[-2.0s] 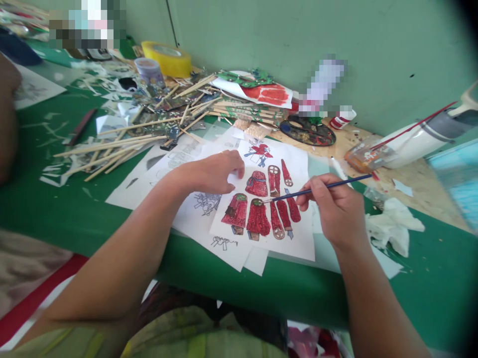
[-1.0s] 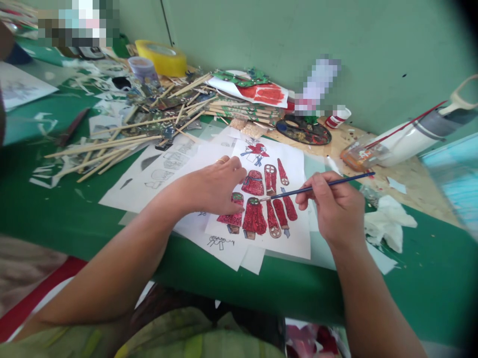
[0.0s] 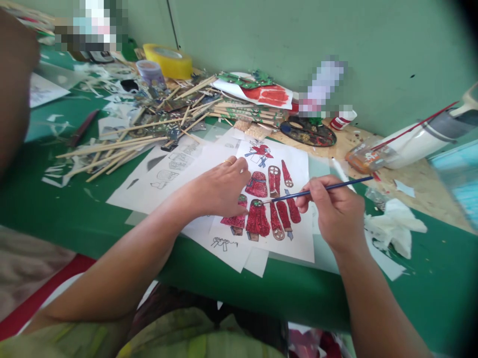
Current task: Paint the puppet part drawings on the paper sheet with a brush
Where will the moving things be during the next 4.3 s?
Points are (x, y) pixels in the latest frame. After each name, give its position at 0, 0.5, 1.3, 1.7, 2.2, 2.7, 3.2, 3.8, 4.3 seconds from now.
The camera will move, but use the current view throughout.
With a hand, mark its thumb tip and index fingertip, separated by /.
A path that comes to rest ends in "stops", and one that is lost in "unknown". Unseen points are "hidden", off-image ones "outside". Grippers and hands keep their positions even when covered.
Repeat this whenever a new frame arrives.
right hand: (311, 180)/(305, 194) (312, 179)/(305, 193) (316, 180)/(308, 193) (317, 179)/(309, 191) (312, 181)/(306, 192) (309, 182)/(303, 193) (316, 182)/(308, 193) (312, 181)/(305, 193) (320, 180)/(313, 190)

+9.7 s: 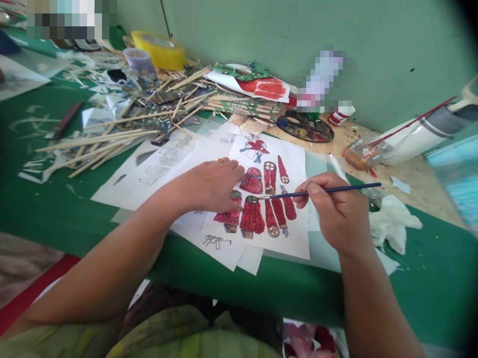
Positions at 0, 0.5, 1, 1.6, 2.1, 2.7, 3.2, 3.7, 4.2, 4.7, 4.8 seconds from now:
blue-handled paintbrush: (318, 192) (319, 192) (321, 192) (333, 189) (324, 191) stops
right hand: (310, 184)/(301, 193) (311, 185)/(302, 193) (311, 186)/(302, 194) (328, 180)/(318, 189) (315, 182)/(305, 192) (313, 183)/(302, 194) (308, 189)/(300, 195) stops

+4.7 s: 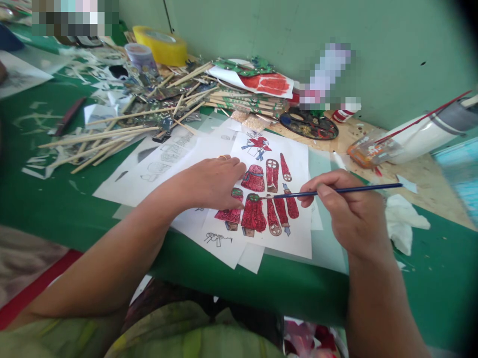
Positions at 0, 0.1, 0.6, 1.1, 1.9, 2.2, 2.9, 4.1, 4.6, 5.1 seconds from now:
blue-handled paintbrush: (329, 192) (327, 192) (328, 191) (330, 190) (329, 189) (335, 189) (385, 148) (360, 172) (366, 173) (335, 166)
left hand: (243, 203)/(237, 185) (243, 203)/(237, 184) (242, 203)/(237, 184) (242, 204)/(237, 185) (242, 204)/(237, 185) (242, 204)/(237, 184) (236, 156)/(225, 152) (241, 211)/(232, 192) (243, 221)/(233, 207) (230, 145)/(225, 149)
right hand: (317, 185)/(306, 192) (315, 187)/(304, 192) (317, 186)/(305, 191) (318, 185)/(306, 190) (318, 183)/(308, 190) (324, 181)/(314, 189) (399, 148)/(381, 143) (361, 160)/(344, 152) (369, 158)/(348, 151) (335, 160)/(319, 157)

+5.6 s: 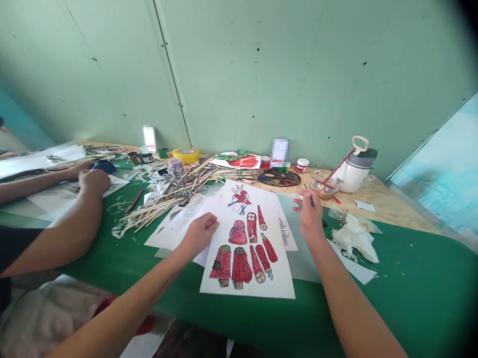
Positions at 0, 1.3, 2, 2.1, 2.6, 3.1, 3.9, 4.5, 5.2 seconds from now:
blue-handled paintbrush: (311, 198) hidden (294, 188) (298, 188) (293, 188) (283, 201) (291, 200) (278, 201) (285, 206)
paper sheet with red puppet part drawings: (247, 237) (246, 216) (247, 215) (245, 214) (244, 211) stops
left hand: (220, 221)/(217, 223) (218, 204)/(219, 201) (219, 206)/(218, 206) (215, 205)/(217, 205) (228, 209)/(231, 208) (231, 215)/(236, 215) (226, 218)/(243, 219) (231, 218)/(243, 219) (245, 239)/(243, 220)

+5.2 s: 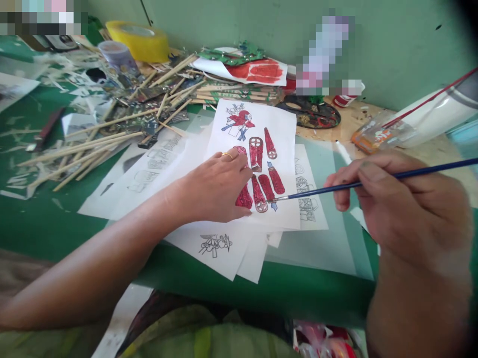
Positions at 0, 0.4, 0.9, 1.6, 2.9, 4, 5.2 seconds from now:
blue-handled paintbrush: (373, 181) (342, 180) (337, 181) (337, 181) (335, 180) (334, 183) (332, 179)
right hand: (363, 166)/(357, 176) (331, 167)/(321, 187) (327, 169)/(314, 186) (325, 171)/(315, 189) (324, 168)/(316, 188) (322, 168)/(313, 191) (323, 165)/(317, 184)

